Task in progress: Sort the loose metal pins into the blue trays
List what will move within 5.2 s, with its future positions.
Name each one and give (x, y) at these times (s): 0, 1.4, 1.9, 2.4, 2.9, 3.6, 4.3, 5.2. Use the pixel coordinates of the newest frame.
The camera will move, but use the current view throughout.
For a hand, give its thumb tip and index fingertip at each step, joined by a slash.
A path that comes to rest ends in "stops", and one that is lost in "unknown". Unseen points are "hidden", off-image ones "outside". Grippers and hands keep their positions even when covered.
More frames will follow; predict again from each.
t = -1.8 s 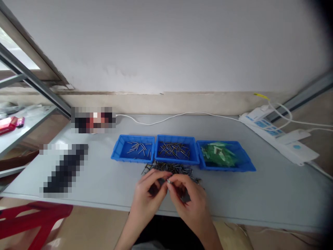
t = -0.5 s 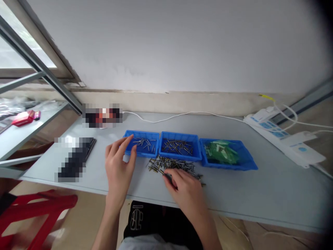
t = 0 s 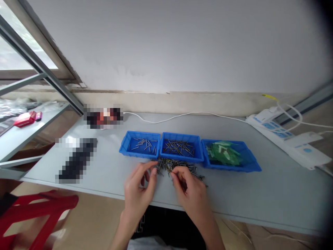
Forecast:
dark brass-tipped metal pin: hidden hidden hidden hidden (159, 169) (168, 168) (169, 172) (186, 156)
left hand: (153, 169)/(158, 165) (169, 173)/(175, 175) (170, 174)/(175, 171) (137, 168)/(142, 171) (141, 165)/(147, 168) (167, 169)/(170, 171) (167, 172)/(171, 171) (154, 167)/(157, 164)
right hand: (175, 174)/(173, 176) (177, 174)/(173, 170) (176, 175)/(173, 175) (164, 170)/(161, 168) (163, 168)/(162, 172) (172, 170)/(171, 173) (175, 173)/(171, 175) (188, 159)/(186, 157)

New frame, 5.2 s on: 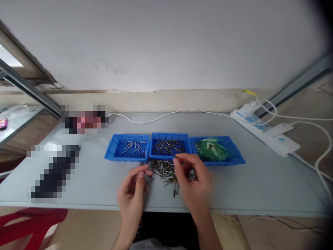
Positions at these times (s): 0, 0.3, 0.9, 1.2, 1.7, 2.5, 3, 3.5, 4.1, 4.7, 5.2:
silver metal pin: hidden hidden hidden hidden hidden hidden (165, 167) (159, 174) (162, 178) (160, 177) (160, 176)
left hand: (143, 171)/(146, 167) (134, 171)/(137, 170) (140, 170)/(144, 170) (142, 170)/(147, 171) (144, 171)/(148, 171) (155, 172)/(159, 170) (156, 173)/(160, 169) (158, 176)/(162, 176) (160, 177)/(164, 178) (158, 177)/(160, 180) (158, 178)/(162, 181)
right hand: (177, 159)/(175, 158) (173, 161)/(170, 160) (165, 174)/(163, 174) (166, 173)/(163, 178) (167, 173)/(163, 176) (167, 169)/(165, 172) (170, 167)/(167, 169) (164, 175)/(158, 172) (166, 176)/(161, 177) (165, 179)/(157, 173) (164, 178)/(157, 172)

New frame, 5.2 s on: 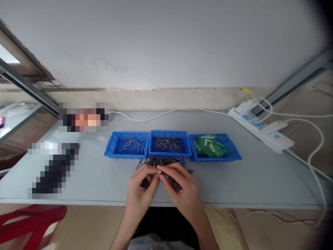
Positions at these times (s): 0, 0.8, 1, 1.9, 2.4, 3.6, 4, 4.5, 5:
dark brass-tipped metal pin: hidden hidden hidden (149, 179) (161, 171) (160, 170) (161, 173) (161, 174) hidden
left hand: (158, 174)/(161, 177) (157, 174)/(162, 175) (152, 172)/(157, 170) (135, 166)/(140, 163) (159, 172)/(162, 173) (157, 172)/(160, 171) (157, 173)/(161, 172) (160, 175)/(166, 173) (131, 168)/(137, 176)
right hand: (164, 174)/(157, 168) (163, 175)/(160, 173) (164, 175)/(161, 171) (154, 178)/(153, 182) (165, 175)/(162, 175) (166, 171)/(161, 168) (166, 171)/(162, 168) (165, 176)/(161, 172) (171, 147)/(169, 143)

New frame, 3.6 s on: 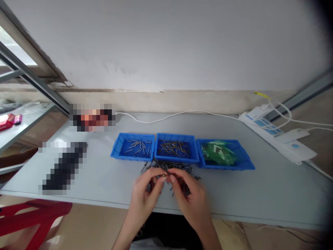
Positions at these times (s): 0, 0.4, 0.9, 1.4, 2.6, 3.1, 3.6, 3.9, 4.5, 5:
dark brass-tipped metal pin: hidden hidden hidden hidden (163, 174) (164, 177) (165, 178) (165, 178) (182, 146) hidden
left hand: (162, 177)/(166, 176) (163, 178)/(167, 178) (165, 180)/(172, 179) (136, 171)/(142, 180) (163, 177)/(165, 179) (162, 177)/(164, 178) (162, 178)/(163, 181) (163, 178)/(166, 180) (155, 172)/(159, 173) (142, 169)/(147, 172)
right hand: (172, 177)/(167, 174) (172, 177)/(168, 174) (171, 182)/(167, 178) (178, 153)/(176, 148) (167, 175)/(166, 178) (167, 180)/(164, 175) (167, 180)/(164, 177) (168, 179)/(165, 176) (184, 150)/(182, 146) (158, 171)/(156, 175)

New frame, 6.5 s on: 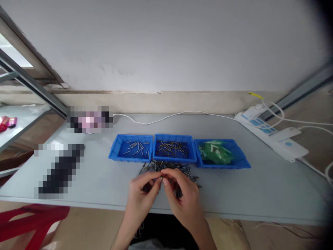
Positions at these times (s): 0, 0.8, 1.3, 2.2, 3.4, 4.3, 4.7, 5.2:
dark brass-tipped metal pin: hidden hidden hidden hidden (165, 169) (159, 175) (153, 173) (161, 176)
left hand: (160, 179)/(165, 177) (160, 178)/(166, 176) (156, 176)/(157, 164) (137, 170)/(141, 172) (147, 170)/(152, 169) (158, 177)/(159, 177) (154, 174)/(155, 176) (160, 177)/(160, 180)
right hand: (167, 180)/(162, 175) (165, 180)/(161, 172) (168, 174)/(165, 173) (166, 168)/(164, 177) (169, 169)/(168, 173) (165, 177)/(162, 178) stops

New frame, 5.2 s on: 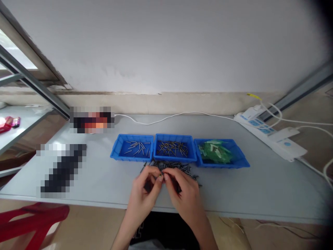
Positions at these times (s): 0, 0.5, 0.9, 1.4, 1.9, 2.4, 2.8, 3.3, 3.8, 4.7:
left hand: (161, 176)/(161, 179) (161, 177)/(161, 180) (162, 177)/(162, 179) (161, 176)/(163, 176) (161, 177)/(164, 179) (162, 177)/(165, 177) (161, 178)/(164, 179) (162, 179)/(166, 181) (138, 172)/(143, 175) (163, 177)/(165, 174)
right hand: (168, 176)/(162, 176) (168, 175)/(162, 176) (167, 176)/(162, 176) (168, 176)/(163, 174) (166, 181)/(164, 176) (166, 178)/(163, 173) (166, 180)/(162, 175) (164, 181)/(161, 182) (173, 158)/(169, 158) (168, 174)/(164, 174)

